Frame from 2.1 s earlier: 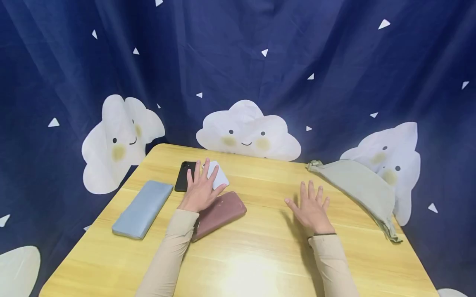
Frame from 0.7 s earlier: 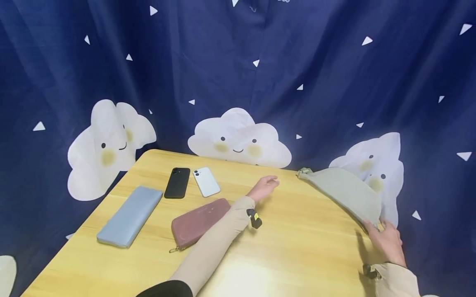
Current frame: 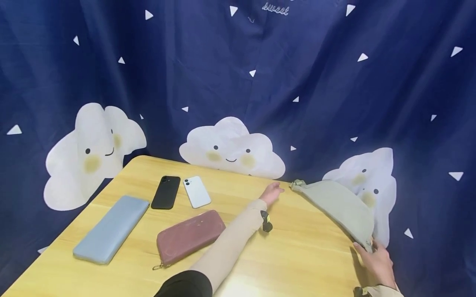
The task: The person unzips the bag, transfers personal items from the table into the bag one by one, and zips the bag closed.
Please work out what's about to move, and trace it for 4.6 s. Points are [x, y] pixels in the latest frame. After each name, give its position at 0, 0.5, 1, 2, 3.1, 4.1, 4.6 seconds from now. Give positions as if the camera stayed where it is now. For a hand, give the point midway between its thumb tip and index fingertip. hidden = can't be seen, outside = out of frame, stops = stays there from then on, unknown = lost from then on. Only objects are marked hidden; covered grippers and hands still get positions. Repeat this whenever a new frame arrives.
gray-green waist bag: [341, 204] [342, 203] [342, 203] [341, 205] [327, 209] [300, 206] [290, 205]
left hand: [281, 186] [289, 185] [294, 186] [298, 192] [282, 191] [256, 188] [245, 187]
right hand: [366, 242] [365, 244] [367, 245] [369, 244] [360, 245] [332, 241] [321, 241]

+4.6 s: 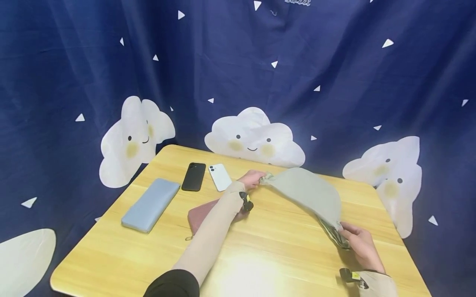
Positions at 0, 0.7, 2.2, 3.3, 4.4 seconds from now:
left hand: [265, 175] [262, 176] [320, 221] [321, 230] [311, 226]

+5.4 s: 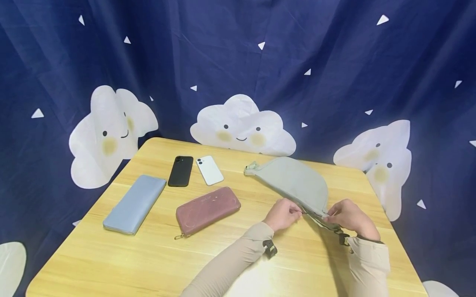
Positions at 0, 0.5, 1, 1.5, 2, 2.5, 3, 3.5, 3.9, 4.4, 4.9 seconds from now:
left hand: [301, 216] [300, 215] [300, 215] [300, 216] [299, 216] [299, 216] [296, 213] [295, 213] [294, 212] [291, 210] [288, 207]

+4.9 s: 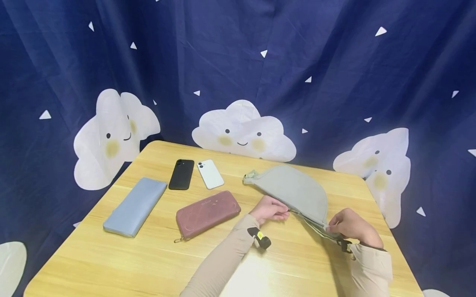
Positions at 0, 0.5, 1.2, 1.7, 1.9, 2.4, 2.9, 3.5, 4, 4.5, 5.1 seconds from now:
left hand: [288, 212] [287, 211] [284, 208] [282, 207] [282, 207] [280, 204] [278, 202] [276, 201] stops

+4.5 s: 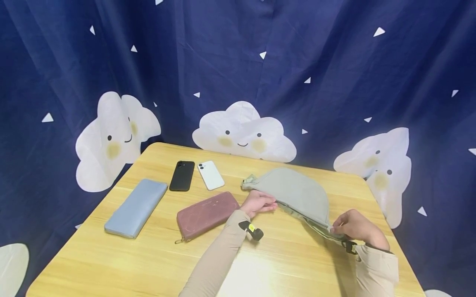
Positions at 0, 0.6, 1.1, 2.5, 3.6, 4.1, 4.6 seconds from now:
left hand: [275, 201] [273, 200] [272, 199] [270, 194] [266, 192] stops

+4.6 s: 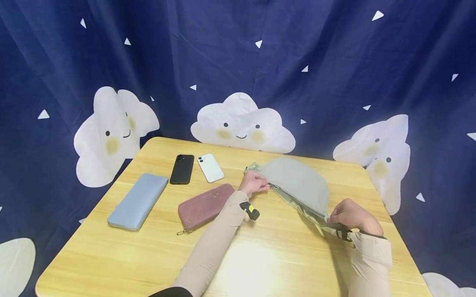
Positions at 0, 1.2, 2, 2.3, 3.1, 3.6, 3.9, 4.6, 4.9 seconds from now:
left hand: [267, 181] [261, 178] [259, 176] [258, 175] [253, 173] [252, 173] [251, 172] [248, 172] [244, 171]

